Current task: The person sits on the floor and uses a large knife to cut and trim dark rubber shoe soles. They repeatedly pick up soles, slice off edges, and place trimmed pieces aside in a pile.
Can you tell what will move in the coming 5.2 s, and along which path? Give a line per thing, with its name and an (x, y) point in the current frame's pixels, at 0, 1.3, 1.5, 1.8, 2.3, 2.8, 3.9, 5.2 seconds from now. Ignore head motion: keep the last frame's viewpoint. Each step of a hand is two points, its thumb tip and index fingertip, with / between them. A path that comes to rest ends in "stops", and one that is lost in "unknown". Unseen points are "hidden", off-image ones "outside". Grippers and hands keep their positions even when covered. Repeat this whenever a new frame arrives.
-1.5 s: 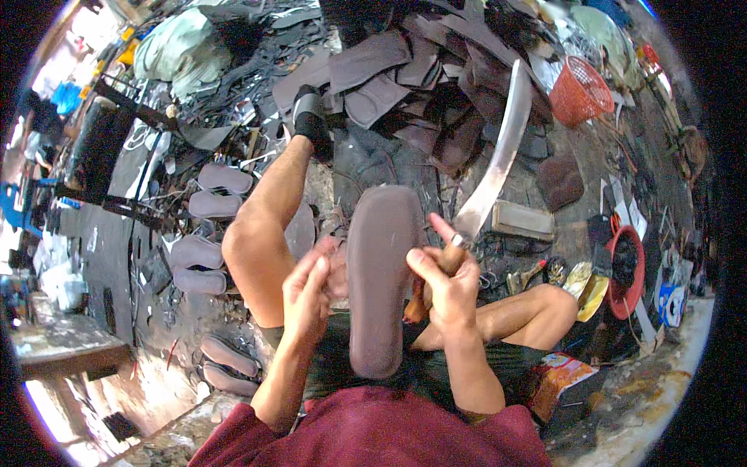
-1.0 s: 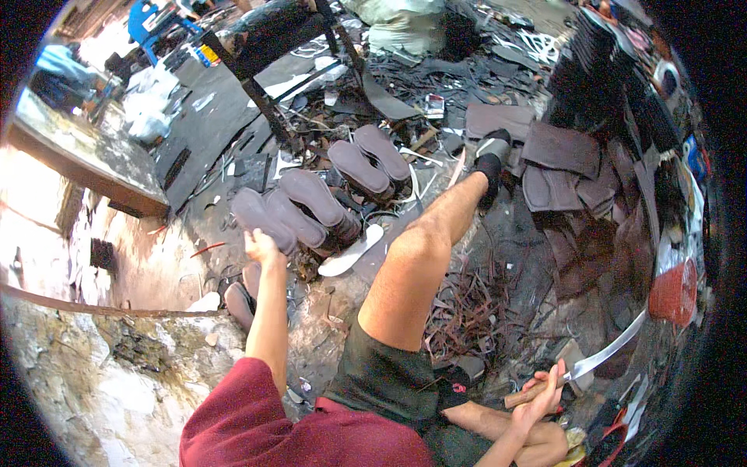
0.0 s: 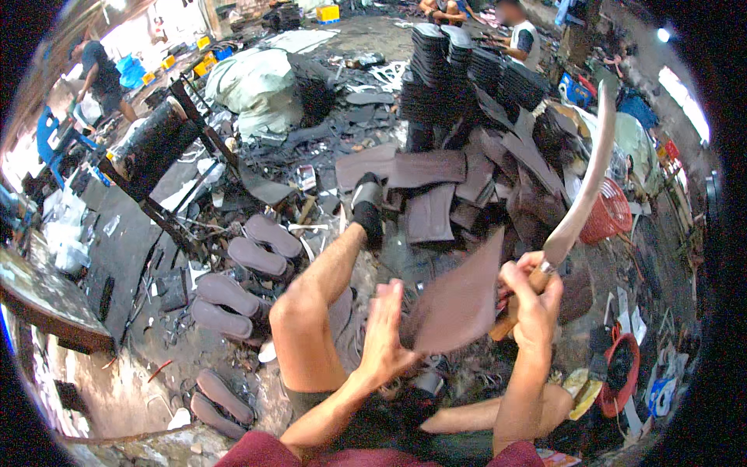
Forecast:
large curved knife with wooden handle: (572, 222) (374, 292) (373, 275) (366, 250) (449, 284) (434, 353) (412, 408) (389, 408)
brown and black rubber sole: (449, 321) (363, 320) (361, 322) (359, 332) (361, 338) (377, 299) (364, 367) (355, 421)
brown and black rubber sole: (469, 286) (417, 307) (415, 315) (419, 314) (435, 302) stops
left hand: (422, 337)/(402, 288) (374, 329)/(371, 321) (372, 336)/(367, 325) (366, 358)/(359, 341) (333, 310)/(321, 297) (395, 297)/(394, 290) (394, 405)/(381, 373) (352, 379)/(359, 377)
right hand: (509, 265)/(519, 264) (383, 367)/(386, 348) (384, 355)/(390, 336) (397, 311)/(399, 296) (442, 361)/(463, 323) (450, 410)/(456, 389) (460, 448)/(460, 428) (420, 439)/(419, 420)

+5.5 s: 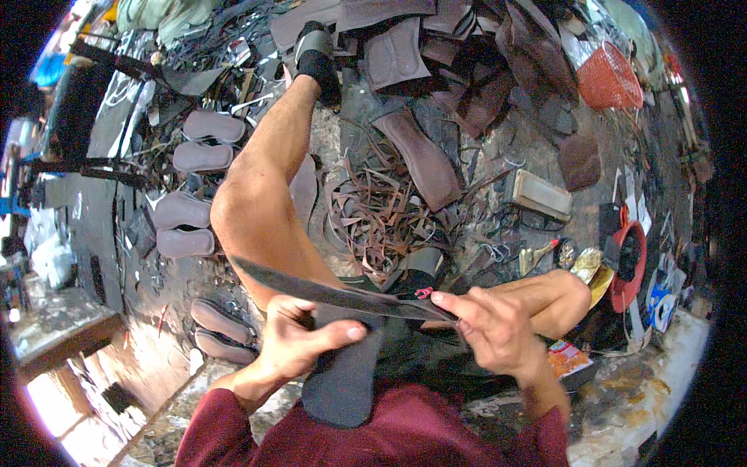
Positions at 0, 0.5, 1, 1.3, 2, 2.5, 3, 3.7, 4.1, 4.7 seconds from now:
large curved knife with wooden handle: (362, 302) (442, 258) (527, 196) (443, 236) (539, 162) (492, 133) (490, 156) (487, 166) (545, 200) (420, 297)
brown and black rubber sole: (343, 364) (340, 327) (408, 210) (366, 196) (123, 243) (220, 149) (220, 123) (210, 122) stops
brown and black rubber sole: (418, 159) (418, 159) (418, 159) (418, 159) (418, 159) (418, 159) (418, 159) (418, 159) (422, 184) (337, 235)
left hand: (361, 330)/(359, 309) (340, 343)/(384, 296) (432, 226)/(439, 181) (387, 223)/(400, 199) (160, 258)/(136, 235) (199, 177)/(185, 171) (257, 153)/(234, 134) (261, 178)/(247, 169) (425, 204)/(412, 188) (328, 248)/(330, 227)
right hand: (457, 325)/(438, 294) (488, 311)/(469, 274) (486, 304)/(498, 254) (470, 315)/(483, 285) (532, 189)/(533, 184) (480, 181)/(485, 176) (476, 192)/(481, 186) (466, 198)/(482, 190) (472, 272)/(480, 263) (471, 334)/(463, 317)

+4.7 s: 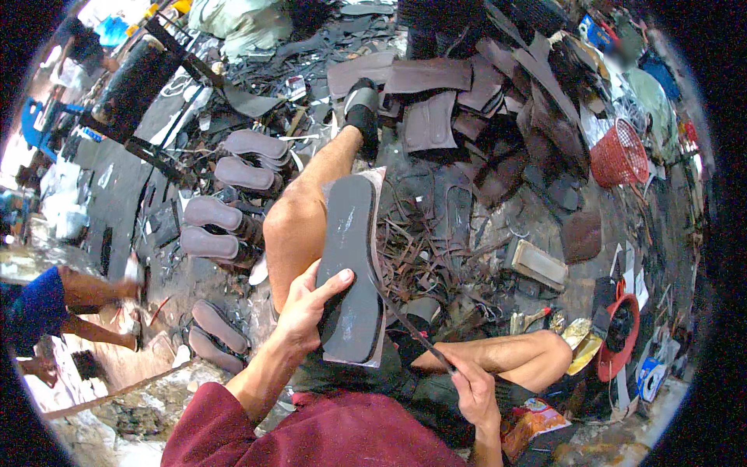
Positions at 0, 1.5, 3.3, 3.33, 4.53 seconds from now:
large curved knife with wooden handle: (414, 333) (345, 284) (396, 329) (394, 331) (365, 181)
brown and black rubber sole: (351, 269) (343, 366) (335, 234) (334, 234) (348, 256)
left hand: (348, 271)/(351, 257) (379, 324)/(385, 307) (348, 261)/(360, 260) (349, 261)/(361, 260) (372, 301)/(373, 270)
right hand: (455, 371)/(449, 355) (402, 279)/(378, 271) (436, 377)/(435, 357) (437, 379)/(436, 359) (396, 245)/(398, 216)

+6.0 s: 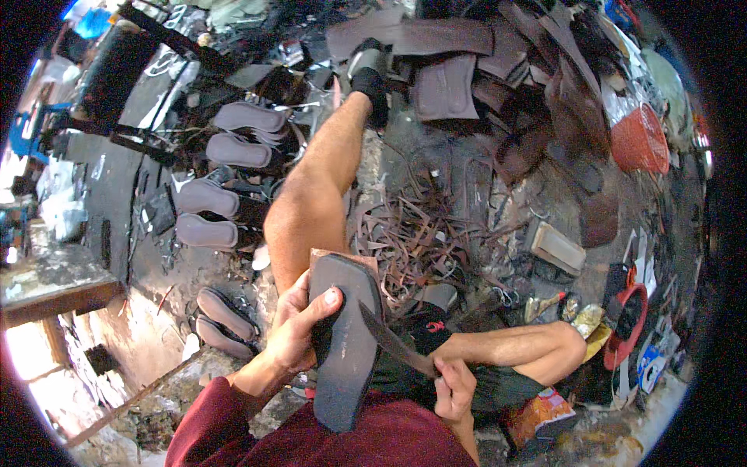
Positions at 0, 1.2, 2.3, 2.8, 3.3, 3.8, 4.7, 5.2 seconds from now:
large curved knife with wooden handle: (403, 350) (326, 278) (427, 298) (486, 189) (463, 200) stops
brown and black rubber sole: (344, 341) (370, 345) (389, 237) (386, 235) (501, 333) (527, 377) (489, 356) (541, 352)
left hand: (331, 290)/(336, 266) (367, 323)/(374, 287) (410, 262)/(403, 250) (403, 289)/(393, 270) (469, 350)/(470, 306) (536, 347)/(542, 328) (489, 350)/(504, 324) (529, 356)/(555, 344)
right hand: (436, 379)/(434, 360) (419, 293)/(392, 257) (468, 362)/(475, 338) (484, 253)/(484, 227) (527, 309)/(558, 259) (553, 356)/(581, 313) (581, 339)/(582, 329) (598, 353)/(609, 348)

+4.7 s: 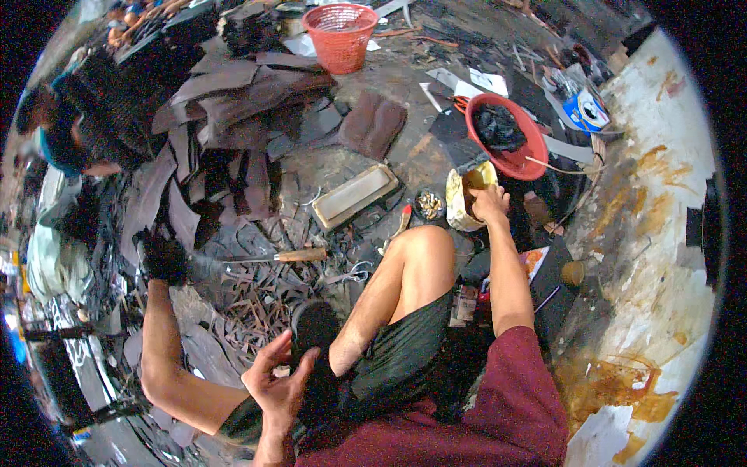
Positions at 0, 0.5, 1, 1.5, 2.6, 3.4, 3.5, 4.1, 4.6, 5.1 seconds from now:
brown and black rubber sole: (315, 356) (282, 337) (274, 328) (226, 330) (189, 348) (172, 388) (158, 395) (116, 379) (99, 406) (150, 372)
left hand: (315, 351)/(289, 330) (304, 339)/(279, 323) (302, 332)/(271, 311) (260, 332)/(229, 321) (227, 340)/(202, 337) (189, 353)/(167, 343) (174, 358)/(153, 344) (140, 382)/(122, 365) (123, 400)/(116, 404) (161, 368)/(161, 379)
right hand: (482, 202)/(473, 195) (504, 191)/(508, 173) (463, 197)/(451, 186) (276, 325)/(227, 316) (247, 337)/(200, 328) (179, 308)/(167, 197) (159, 334)/(138, 223) (141, 347)/(117, 249) (220, 292)/(196, 268) (256, 313)/(248, 293)

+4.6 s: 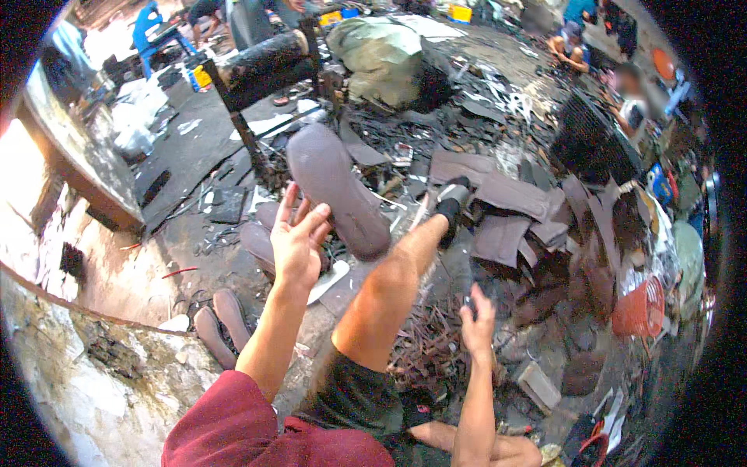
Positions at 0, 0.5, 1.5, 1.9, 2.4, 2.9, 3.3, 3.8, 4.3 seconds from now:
large curved knife with wooden handle: (481, 329) (481, 329) (541, 357) (586, 351) (497, 413) (449, 406) (461, 421) (434, 382) (430, 311)
brown and black rubber sole: (336, 193) (312, 203) (323, 205) stops
brown and black rubber sole: (488, 238) (488, 238) (488, 238) (491, 255) (450, 314) (419, 304) (417, 309) (417, 311) (417, 305)
brown and black rubber sole: (510, 242) (510, 242) (510, 242) (516, 266) (498, 318) (467, 305) (464, 308) (463, 313) (465, 305)
left hand: (328, 214)/(302, 189) (314, 212)/(298, 210) (490, 269)/(501, 241) (492, 253)/(496, 231) (447, 346)/(435, 306) (427, 305)/(422, 297) (422, 307)/(421, 303) (422, 312)/(421, 307) (420, 313)/(418, 308)
right hand: (459, 311)/(478, 285) (420, 329)/(435, 316) (504, 398)/(522, 388) (524, 369)/(538, 359) (492, 386)/(515, 367) (443, 455)/(456, 437) (447, 461)/(458, 448) (431, 435)/(440, 419) (416, 370)/(423, 360)

